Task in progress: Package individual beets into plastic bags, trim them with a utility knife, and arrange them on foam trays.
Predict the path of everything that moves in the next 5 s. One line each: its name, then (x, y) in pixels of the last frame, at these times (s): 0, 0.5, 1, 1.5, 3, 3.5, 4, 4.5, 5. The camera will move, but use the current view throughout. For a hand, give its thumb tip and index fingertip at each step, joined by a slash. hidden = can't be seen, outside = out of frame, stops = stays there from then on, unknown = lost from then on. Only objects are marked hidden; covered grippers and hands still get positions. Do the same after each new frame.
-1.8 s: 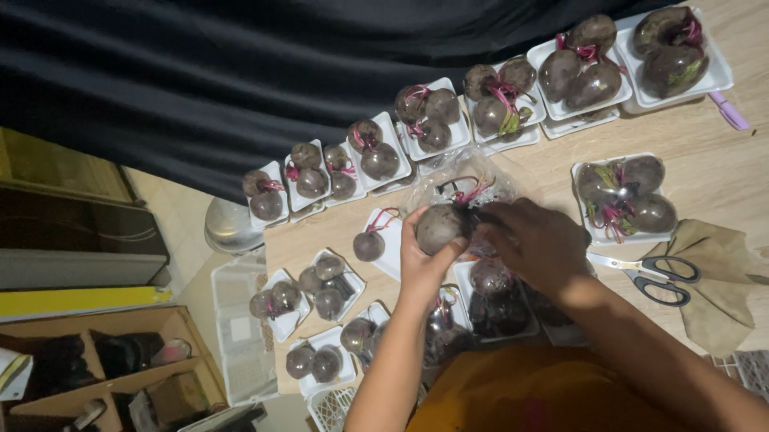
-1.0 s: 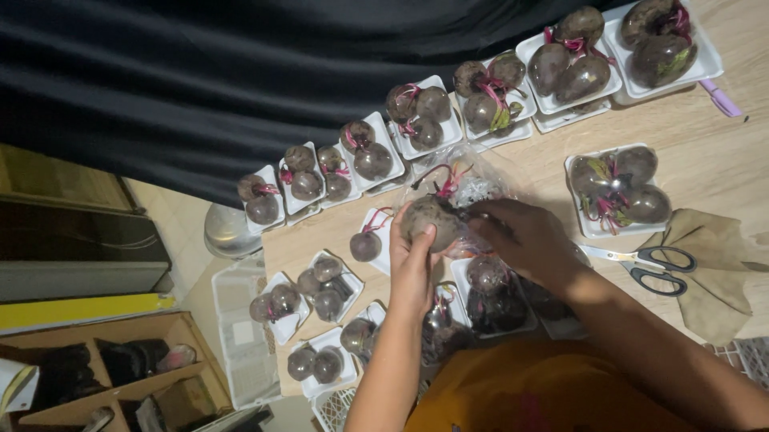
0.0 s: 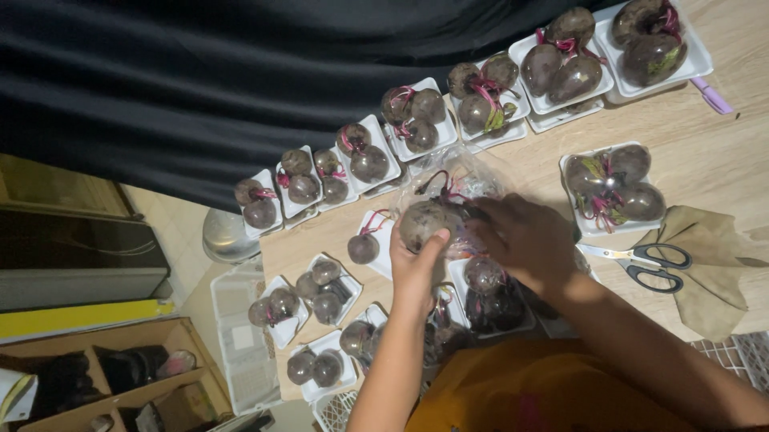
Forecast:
left hand: (444, 233)/(408, 212) (412, 222)/(410, 209) (420, 230)/(400, 212) (443, 237)/(398, 209) (448, 241)/(401, 210) (449, 236)/(413, 209) (425, 230)/(402, 210) (441, 239)/(401, 217) (443, 236)/(408, 211)
right hand: (473, 223)/(474, 201) (471, 222)/(468, 210) (474, 222)/(471, 210) (467, 223)/(471, 209) (472, 223)/(468, 214) (466, 222)/(469, 207) (473, 224)/(469, 213) (467, 225)/(466, 220) (467, 222)/(470, 213)

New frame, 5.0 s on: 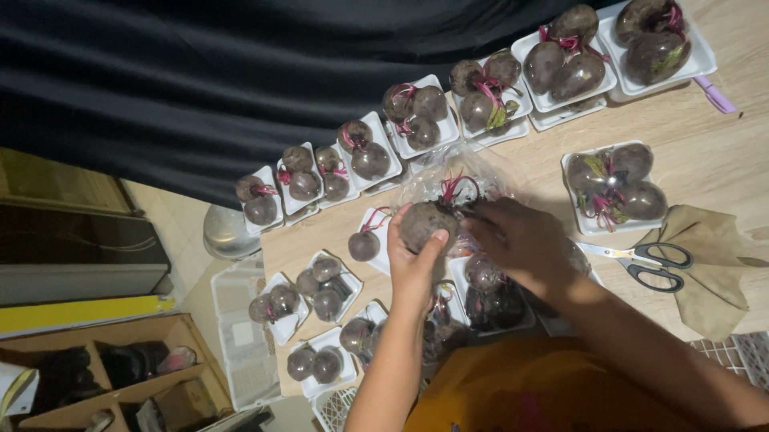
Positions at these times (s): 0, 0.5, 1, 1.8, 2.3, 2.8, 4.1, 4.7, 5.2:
dark utility knife: (484, 220) (487, 228) (490, 222) (485, 219) (491, 223) (490, 219) (476, 205) (476, 208) (476, 214)
left hand: (444, 233)/(409, 208) (414, 218)/(404, 206) (424, 230)/(401, 206) (445, 235)/(406, 211) (423, 224)/(402, 207) (412, 223)/(439, 219) (438, 235)/(400, 207) (448, 245)/(406, 209) (454, 246)/(408, 212)
right hand: (467, 220)/(471, 211) (473, 230)/(468, 221) (473, 221)/(468, 212) (471, 219)/(468, 202) (473, 220)/(469, 210) (471, 216)/(467, 205) (489, 203)/(493, 230) (493, 205)/(502, 238) (487, 204)/(485, 234)

